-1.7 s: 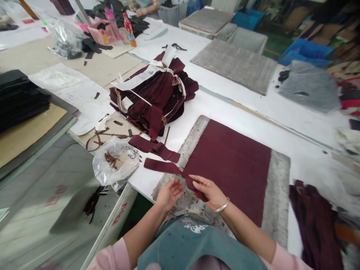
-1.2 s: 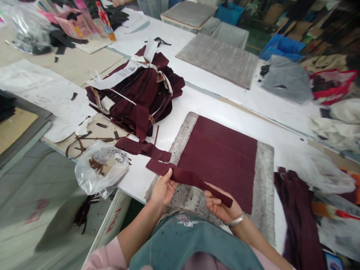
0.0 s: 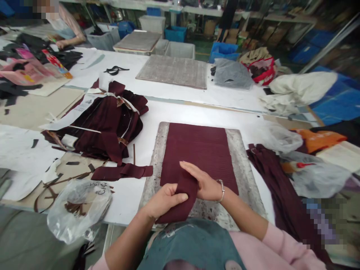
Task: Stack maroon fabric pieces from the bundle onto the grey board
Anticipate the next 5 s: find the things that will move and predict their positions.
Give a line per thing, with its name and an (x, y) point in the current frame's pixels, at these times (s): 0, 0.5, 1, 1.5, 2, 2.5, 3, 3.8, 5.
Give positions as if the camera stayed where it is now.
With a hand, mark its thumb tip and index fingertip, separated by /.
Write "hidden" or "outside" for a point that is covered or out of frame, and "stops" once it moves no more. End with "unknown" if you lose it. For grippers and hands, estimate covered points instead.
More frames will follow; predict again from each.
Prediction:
maroon fabric strip: (183, 197) (188, 191) (192, 200) (198, 202) (198, 192) (198, 186) (200, 187) (196, 185) (201, 186)
left hand: (188, 196)/(190, 197) (191, 193)/(192, 194) (153, 189)/(156, 187) (160, 194)/(161, 208) (167, 186)/(164, 186) (166, 180)/(162, 181) stops
right hand: (188, 189)/(181, 165) (197, 184)/(190, 193) (213, 201)/(213, 205) (223, 200)/(224, 204) (235, 195)/(236, 197) (233, 187)/(237, 193) stops

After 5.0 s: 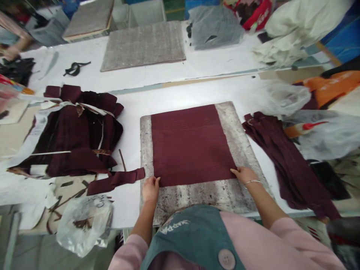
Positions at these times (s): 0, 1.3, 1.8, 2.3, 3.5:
maroon fabric strip: hidden hidden hidden (108, 185) (120, 193)
left hand: (157, 178)/(156, 182) (168, 187)/(165, 178) (169, 188)/(160, 177) (117, 180)/(118, 184) (111, 197)/(120, 188)
right hand: (230, 169)/(236, 176) (228, 180)/(230, 166) unknown

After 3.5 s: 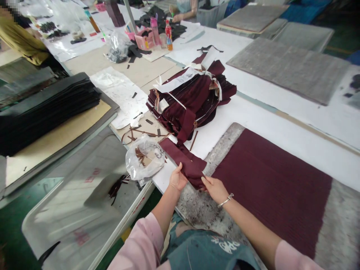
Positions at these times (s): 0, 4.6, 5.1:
maroon fabric strip: (188, 165) outside (247, 226)
left hand: (182, 162)/(189, 161) outside/(250, 266) (218, 197)/(210, 193)
right hand: (201, 178)/(199, 181) outside outside

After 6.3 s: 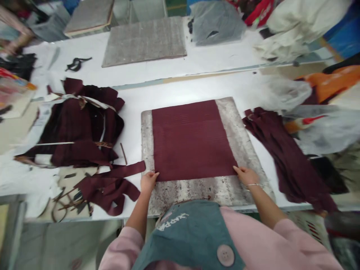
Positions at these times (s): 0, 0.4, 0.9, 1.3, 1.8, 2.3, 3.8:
left hand: (153, 175)/(152, 180) (139, 187)/(136, 193) (158, 173)/(155, 178) (157, 172)/(153, 175) (157, 174)/(155, 176) (157, 173)/(155, 175) (109, 190)/(105, 189)
right hand: (233, 167)/(235, 175) (232, 167)/(235, 174) (232, 165)/(234, 172) (232, 165)/(234, 171) (234, 165)/(238, 163) (208, 182)/(206, 168) (207, 177)/(204, 167)

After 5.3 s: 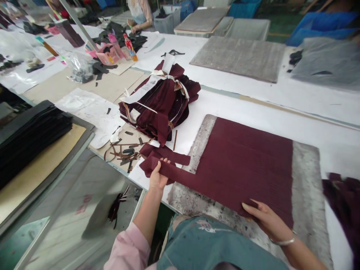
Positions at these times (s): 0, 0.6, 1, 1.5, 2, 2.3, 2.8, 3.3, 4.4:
maroon fabric strip: (197, 182) (220, 198) (243, 215) (245, 222) (227, 200) (225, 198) (230, 201) (225, 198) (228, 199)
left hand: (161, 161)/(162, 159) (174, 172)/(173, 170) (226, 209)/(228, 190) (222, 213)/(214, 211) (203, 181)/(197, 180) (199, 177)/(194, 176) (197, 175)/(193, 177) (198, 175)/(193, 178) (200, 177)/(195, 174)

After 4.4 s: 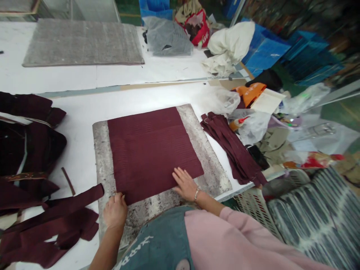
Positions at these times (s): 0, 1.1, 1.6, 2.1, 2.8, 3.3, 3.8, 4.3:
maroon fabric strip: (163, 186) (173, 182) stops
maroon fabric strip: (51, 238) (51, 238) (59, 231) (66, 229) (89, 227) (94, 221) (91, 205) (60, 190)
left hand: (123, 196)/(121, 196) (148, 199)/(137, 188) (60, 229)/(62, 228) (33, 238)/(38, 248) (66, 243)/(77, 235) (39, 235)/(53, 222) (70, 237)/(67, 236) (76, 245)/(78, 238)

